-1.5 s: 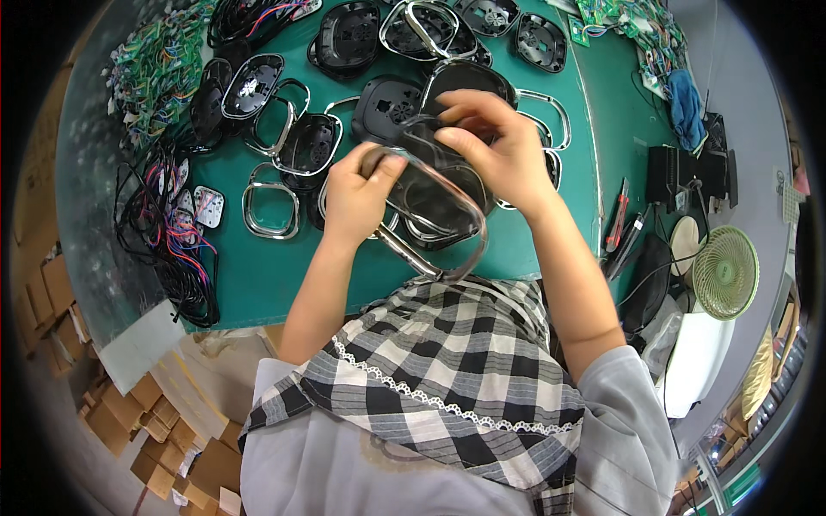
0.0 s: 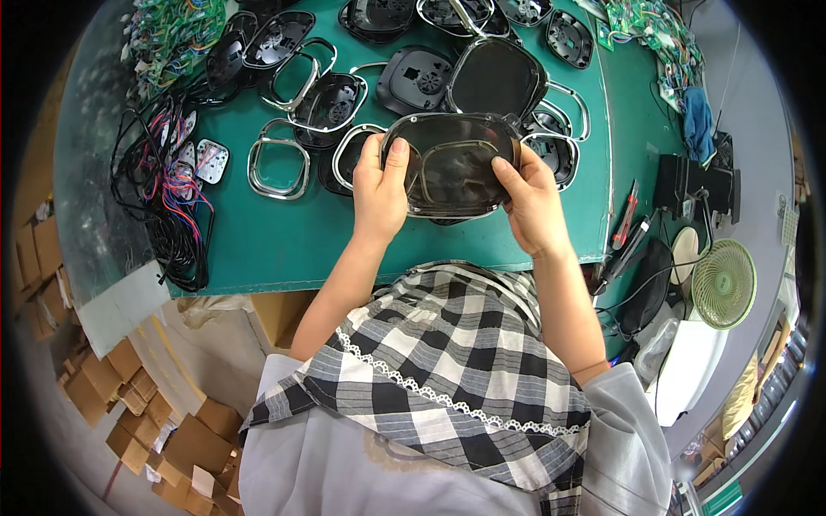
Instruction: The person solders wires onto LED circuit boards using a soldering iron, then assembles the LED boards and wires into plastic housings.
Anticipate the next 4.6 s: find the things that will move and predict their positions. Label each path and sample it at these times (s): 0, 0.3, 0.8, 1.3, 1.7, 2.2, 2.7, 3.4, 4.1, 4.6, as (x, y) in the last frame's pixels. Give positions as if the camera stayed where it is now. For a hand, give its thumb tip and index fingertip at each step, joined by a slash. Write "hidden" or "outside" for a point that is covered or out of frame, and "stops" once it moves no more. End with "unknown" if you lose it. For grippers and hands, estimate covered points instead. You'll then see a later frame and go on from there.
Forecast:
chrome trim ring: (450, 168) (432, 186) (370, 226) (327, 269) (320, 276) (322, 273) (323, 278) (284, 317) stops
smoked plastic cover: (450, 165) (434, 184) (381, 218) (344, 255) (336, 262) (339, 260) (329, 274) (303, 302) stops
chrome trim ring: (277, 168) (277, 168) (277, 168) (277, 168) (277, 168) (277, 168) (277, 168) (268, 188) (295, 230) (324, 264)
smoked plastic cover: (497, 80) (497, 80) (497, 80) (497, 80) (497, 80) (497, 80) (497, 80) (508, 89) (353, 226) (332, 279)
left hand: (400, 139)/(406, 146) (392, 154)/(403, 152) (362, 184)/(372, 179) (337, 213)/(341, 200) (334, 220)/(340, 205) (338, 229)/(341, 232) (317, 268)/(318, 266) (239, 183)/(225, 181) (246, 238)/(232, 239) (347, 221)/(352, 202)
right hand: (493, 161)/(487, 141) (483, 177)/(477, 150) (445, 197)/(438, 174) (415, 210)/(409, 195) (406, 221)/(404, 197) (406, 219)/(402, 202) (455, 139)/(467, 126) (548, 67)/(552, 65) (386, 204)/(361, 203) (366, 220)/(351, 219)

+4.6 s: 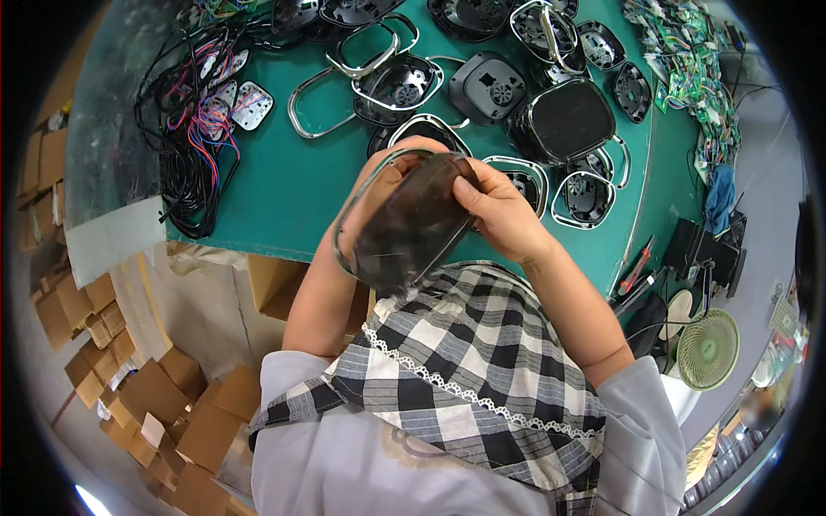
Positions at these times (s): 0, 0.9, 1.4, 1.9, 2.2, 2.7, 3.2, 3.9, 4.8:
chrome trim ring: (391, 213) (445, 167) (431, 173) (401, 213) (410, 198) stops
smoked plastic cover: (413, 223) (442, 168) (430, 174) (402, 212) (395, 181) stops
chrome trim ring: (398, 81) (398, 81) (398, 81) (398, 81) (398, 81) (398, 81) (398, 81) (395, 71) (474, 83)
smoked plastic cover: (572, 119) (572, 119) (572, 119) (572, 119) (579, 115) (575, 111) (582, 111) (575, 109) (521, 91)
left hand: (440, 172)/(448, 156) (403, 160)/(411, 157) (394, 165)/(390, 172) (367, 220)/(354, 212) (366, 214)/(342, 201) (527, 107)/(515, 106) (573, 97)/(550, 78) (400, 104)/(403, 90) (451, 41)/(457, 32)
right hand: (458, 176)/(438, 173) (501, 152)/(497, 129) (470, 167)/(476, 152) (433, 222)/(441, 211) (612, 107)/(628, 104) (599, 118)/(617, 123) (598, 100)/(599, 88) (611, 116)/(604, 107) (562, 73)/(545, 66)

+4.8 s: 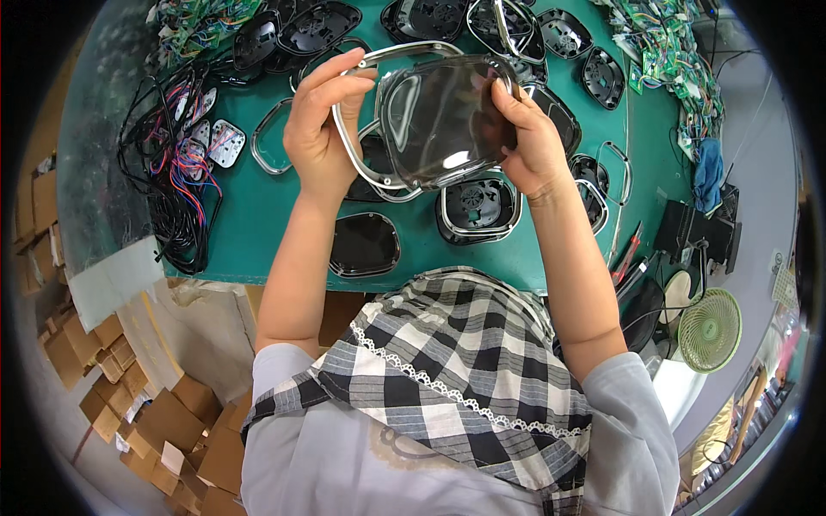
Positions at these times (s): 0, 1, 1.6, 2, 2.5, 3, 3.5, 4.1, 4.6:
chrome trim ring: (407, 116) (444, 133) (417, 153) (357, 245) stops
smoked plastic cover: (449, 120) (441, 136) (416, 155) (358, 245) (375, 244) stops
chrome trim ring: (319, 80) (319, 80) (319, 80) (319, 80) (319, 80) (320, 74) (448, 113) (451, 137) (446, 135)
smoked plastic cover: (552, 123) (552, 123) (552, 123) (552, 123) (539, 123) (575, 134) (449, 118) (444, 137) (459, 126)
left hand: (366, 87)/(368, 78) (386, 121)/(393, 118) (372, 149)/(361, 145) (331, 241)/(317, 233) (321, 130)/(313, 128) (301, 96)/(301, 91) (365, 136)/(388, 126) (387, 128)/(396, 120) (389, 122)/(393, 125)
right hand: (497, 86)/(480, 82) (495, 115)/(492, 97) (452, 147)/(456, 143) (496, 155)/(512, 150) (577, 140)/(581, 149) (612, 134)/(603, 127) (515, 105)/(500, 101) (500, 123)/(500, 107) (495, 128)/(488, 116)

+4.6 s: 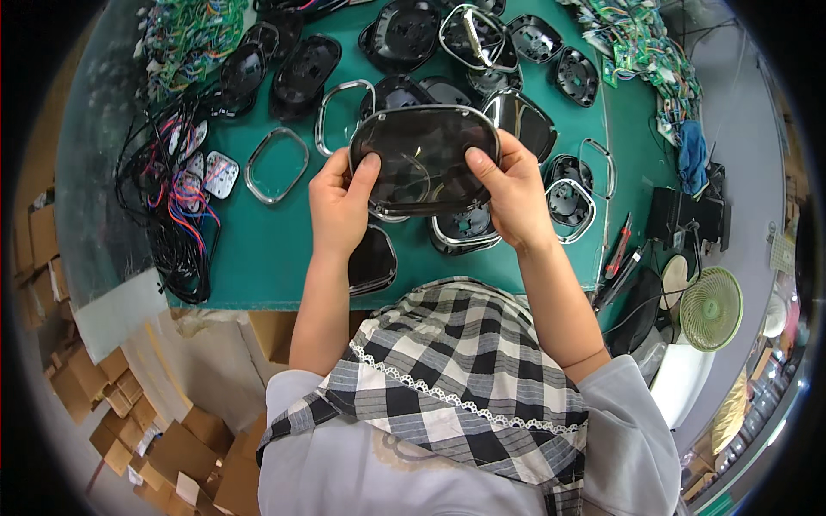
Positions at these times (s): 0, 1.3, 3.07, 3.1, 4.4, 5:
chrome trim ring: (425, 160) (489, 173) (349, 259) stops
smoked plastic cover: (425, 160) (517, 176) (328, 245) stops
chrome trim ring: (345, 117) (345, 117) (345, 117) (345, 117) (345, 117) (458, 164)
smoked plastic cover: (525, 124) (525, 124) (523, 127) (524, 129) (484, 193) (466, 165)
left hand: (369, 154)/(374, 155) (446, 168)/(417, 155) (485, 119)/(476, 102) (487, 117)/(478, 100) (438, 174)/(443, 163) (393, 201)/(390, 173)
right hand: (468, 150)/(461, 138) (526, 173)/(540, 147) (567, 142)/(569, 146) (567, 140)/(569, 145) (520, 155)/(520, 152) (504, 140)/(491, 139)

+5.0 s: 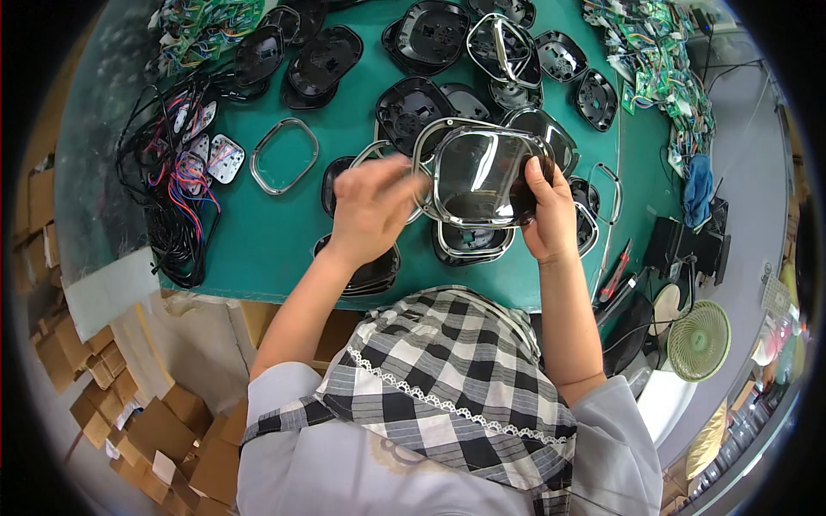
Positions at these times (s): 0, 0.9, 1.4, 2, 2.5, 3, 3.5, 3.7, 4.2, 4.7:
chrome trim ring: (475, 172) (469, 179) (421, 210) (367, 248) (372, 262) (378, 282) stops
smoked plastic cover: (492, 175) (478, 188) (425, 220) (385, 244) (379, 262) (382, 284) stops
chrome trim ring: (388, 182) (388, 182) (388, 182) (388, 182) (388, 182) (393, 185) (465, 167) (458, 175) (440, 191) (376, 203)
smoked plastic cover: (542, 135) (542, 135) (542, 135) (542, 135) (546, 152) (500, 167) (467, 177) (461, 182) (440, 191) (376, 203)
left hand: (419, 204)/(420, 176) (436, 166)/(430, 170) (409, 197)/(376, 184) (332, 247)/(325, 246) (336, 253)/(326, 251) (369, 165)/(362, 161) (383, 164)/(407, 159) (399, 180)/(415, 182) (401, 183)/(399, 192) (342, 200)/(338, 195)
right hand: (533, 156)/(520, 154) (511, 177)/(510, 158) (450, 214)/(458, 199) (579, 146)/(596, 137) (560, 116)/(561, 110) (538, 169)/(527, 149) (518, 159)/(506, 160) (512, 166)/(494, 167) (482, 182)/(476, 164) (411, 206)/(418, 186)

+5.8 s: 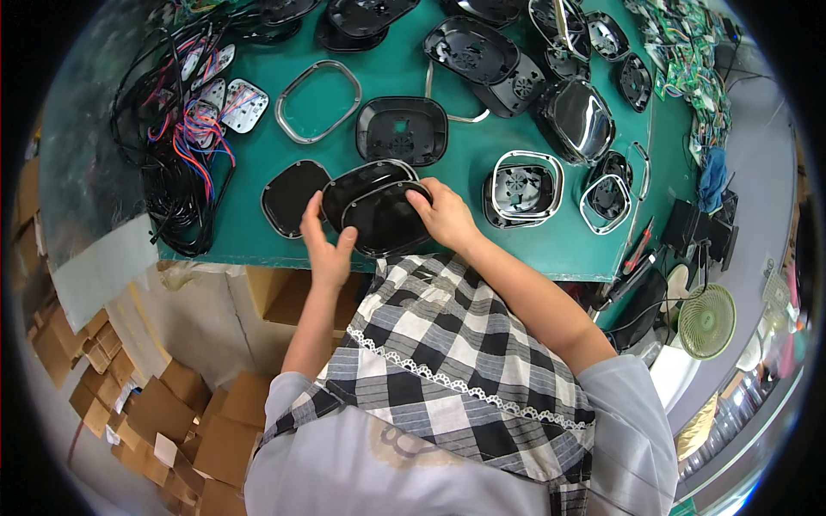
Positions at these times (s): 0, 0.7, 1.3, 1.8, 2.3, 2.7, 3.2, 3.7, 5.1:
chrome trim ring: (387, 218) (263, 183) (258, 131) (257, 138) stops
smoked plastic cover: (387, 218) (260, 183) (259, 130) (257, 138) stops
chrome trim ring: (318, 102) (318, 102) (318, 102) (318, 102) (450, 86) (523, 132) (518, 139) (511, 147) (364, 170)
smoked plastic cover: (578, 120) (578, 120) (578, 120) (598, 124) (602, 121) (538, 128) (521, 139) (513, 148) (359, 171)
left hand: (354, 225)/(317, 196) (227, 176)/(194, 172) (244, 132)/(205, 129) (363, 60)/(335, 51) (437, 39)/(427, 41) (452, 96)/(470, 95) (483, 112)/(471, 109) (476, 121)/(469, 114) (418, 120)/(407, 105)
right hand: (411, 197)/(423, 185) (249, 154)/(266, 140) (548, 88)/(555, 84) (631, 144)/(630, 148) (642, 121)/(628, 114) (592, 113)/(574, 109) (569, 121)/(566, 103) (541, 131)/(542, 123) (633, 146)/(633, 150)

